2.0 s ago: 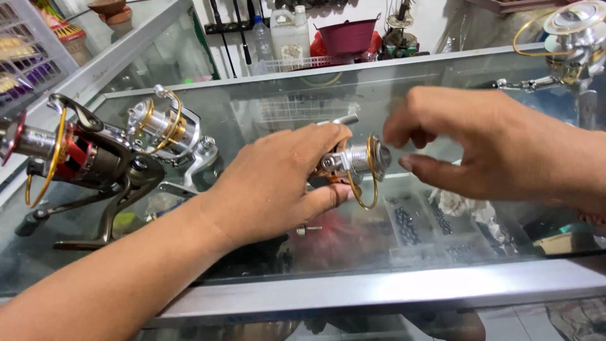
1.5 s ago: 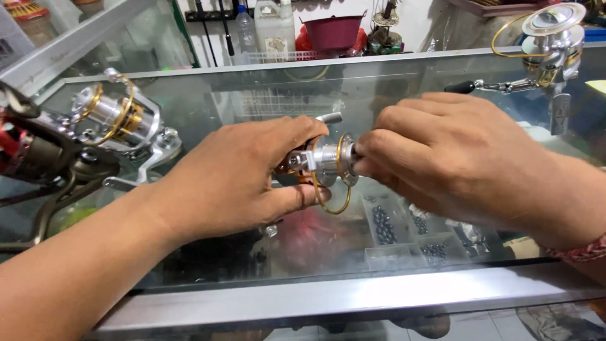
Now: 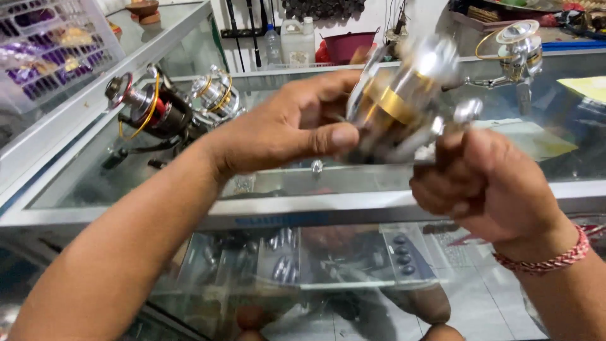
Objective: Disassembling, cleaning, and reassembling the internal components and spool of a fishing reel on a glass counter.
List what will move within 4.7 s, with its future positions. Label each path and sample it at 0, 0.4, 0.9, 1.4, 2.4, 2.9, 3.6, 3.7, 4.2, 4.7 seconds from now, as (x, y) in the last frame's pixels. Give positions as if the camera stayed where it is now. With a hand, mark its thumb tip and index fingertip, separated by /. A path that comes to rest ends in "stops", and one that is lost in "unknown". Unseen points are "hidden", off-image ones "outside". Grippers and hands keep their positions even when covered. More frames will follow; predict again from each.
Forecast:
silver and gold spinning reel: (398, 99) (406, 93) (396, 103) (397, 102) (407, 98) (410, 98) stops
reel crank handle with black knob: hidden (301, 152) (297, 147) (302, 142) (332, 141) (364, 151) (371, 148) (370, 148) (373, 144) (346, 200)
left hand: (351, 136)/(394, 89) (300, 164)/(303, 132) (297, 155)/(306, 139) (301, 148)/(315, 127) (319, 150)/(333, 133) (356, 159)/(357, 151) (366, 159)/(365, 162) (367, 157)/(363, 160) (368, 148)/(360, 162) (369, 142)/(353, 154)
right hand: (475, 140)/(481, 186) (461, 100)/(469, 152) (457, 125)/(467, 170) (462, 128)/(471, 172) (472, 121)/(479, 168) (475, 122)/(480, 172) (470, 126)/(472, 173) (467, 128)/(470, 174) (469, 125)/(471, 170) (457, 131)/(467, 175)

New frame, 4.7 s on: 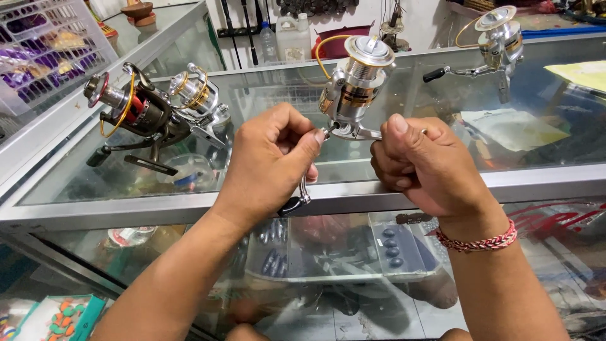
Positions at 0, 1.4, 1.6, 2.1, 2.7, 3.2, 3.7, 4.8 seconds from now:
silver and gold spinning reel: (356, 87) (336, 97) (338, 95) (252, 66) (245, 71) (273, 68) (297, 97) (297, 103)
reel crank handle with black knob: (303, 191) (325, 191) (310, 194) (234, 178) (217, 149) (223, 131) (261, 167) (257, 165)
small chrome screw cap: (287, 160) (287, 160) (287, 160) (287, 160) (309, 126) (326, 99) (321, 118) (328, 134)
left hand: (322, 135)/(307, 147) (354, 130)/(310, 65) (356, 136)/(301, 44) (291, 81)/(282, 75) (263, 73)/(283, 90) (280, 78)/(299, 88) (306, 90)/(322, 84) (313, 93)/(309, 94)
right hand: (395, 119)/(413, 161) (370, 156)/(403, 181) (365, 154)/(395, 186) (319, 180)/(318, 135) (297, 159)/(296, 166) (329, 110)/(312, 99) (322, 121)/(315, 108) (327, 141)/(328, 132)

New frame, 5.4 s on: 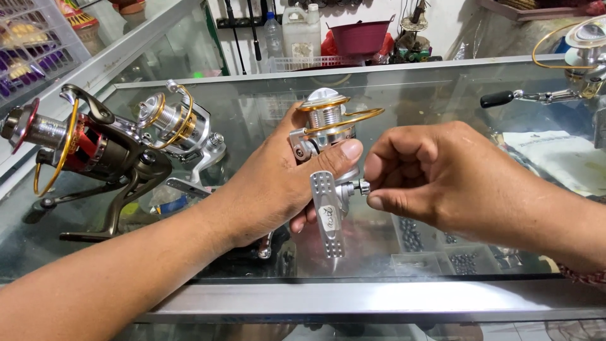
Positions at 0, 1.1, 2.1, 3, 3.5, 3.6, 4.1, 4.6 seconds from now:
left hand: (360, 147)/(343, 136) (361, 152)/(344, 132) (363, 154)/(347, 133) (365, 155)/(349, 123) stops
right hand: (368, 202)/(369, 190) (370, 208)/(385, 179) (363, 197)/(365, 163) (363, 175)/(344, 144) (368, 183)/(345, 145) (369, 176)/(345, 145) (372, 168)/(364, 113) (378, 163)/(358, 109)

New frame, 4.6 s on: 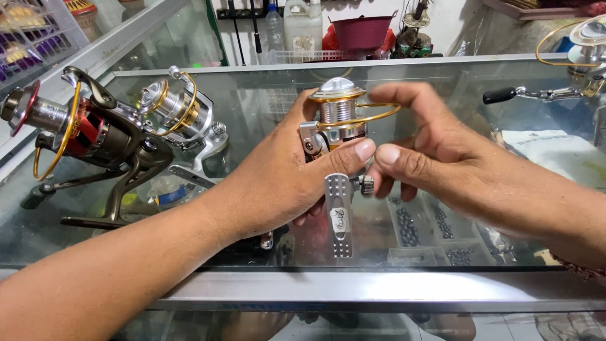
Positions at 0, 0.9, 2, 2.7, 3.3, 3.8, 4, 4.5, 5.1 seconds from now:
left hand: (369, 145)/(353, 112) (365, 148)/(354, 104) (369, 149)/(355, 103) (369, 149)/(362, 107) (369, 150)/(363, 104) (367, 149)/(354, 110) (367, 148)/(357, 108) (366, 148)/(357, 113) (364, 151)/(354, 108)
right hand: (383, 151)/(363, 99) (409, 122)/(360, 99) (419, 113)/(372, 81) (406, 124)/(349, 105) (402, 129)/(346, 121) (411, 115)/(375, 79) (393, 141)/(358, 93) (407, 121)/(374, 77) (401, 143)/(371, 86)

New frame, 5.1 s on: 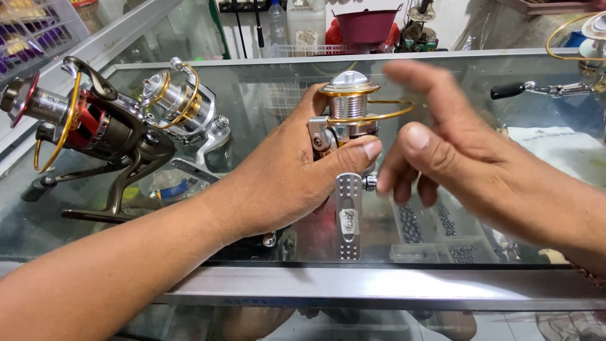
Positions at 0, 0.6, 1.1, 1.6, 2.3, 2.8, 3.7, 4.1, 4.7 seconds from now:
silver and gold spinning reel: (347, 138) (348, 139) (347, 139) (346, 138) (341, 123) (341, 122) (342, 121) (347, 127) (347, 128)
small chrome screw cap: (371, 183) (369, 184) (368, 185) (368, 182) (372, 168) (371, 159) (372, 159) (376, 165) (377, 171)
left hand: (370, 144)/(359, 100) (372, 146)/(363, 104) (372, 147)/(365, 105) (370, 147)/(360, 107) (372, 133)/(355, 90) (371, 133)/(354, 57) (372, 136)/(348, 47) (377, 143)/(361, 59) (379, 147)/(362, 60)
right hand: (408, 135)/(377, 77) (407, 140)/(387, 58) (410, 130)/(367, 85) (417, 146)/(375, 75) (374, 171)/(394, 195) (375, 176)/(379, 173) (374, 179)/(352, 154) (376, 184)/(369, 169) (377, 181)/(357, 167)

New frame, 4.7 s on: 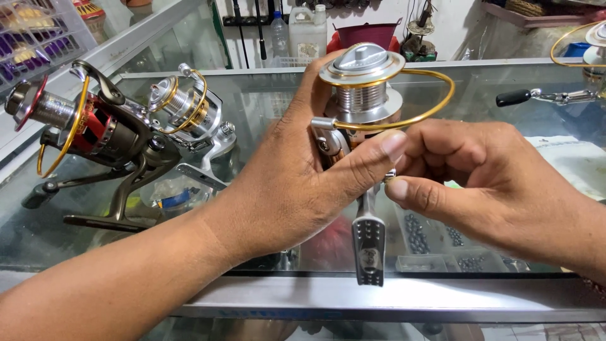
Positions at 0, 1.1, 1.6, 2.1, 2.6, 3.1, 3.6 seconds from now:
silver and gold spinning reel: (363, 129) (366, 141) (363, 134) (358, 129) (357, 118) (355, 69) (437, 51)
reel crank handle with black knob: hidden hidden (278, 261) (269, 265) (281, 241) (292, 217) (373, 117)
left hand: (399, 147)/(377, 62) (400, 168)/(375, 69) (398, 153)/(379, 63) (402, 152)/(379, 48) (396, 142)/(360, 38) (376, 115)/(338, 26) (368, 145)/(380, 65)
right hand: (390, 186)/(369, 172) (392, 182)/(362, 216) (401, 180)/(403, 216) (405, 174)/(428, 213) (433, 160)/(438, 202) (403, 205)/(382, 193) (460, 161)/(460, 155)

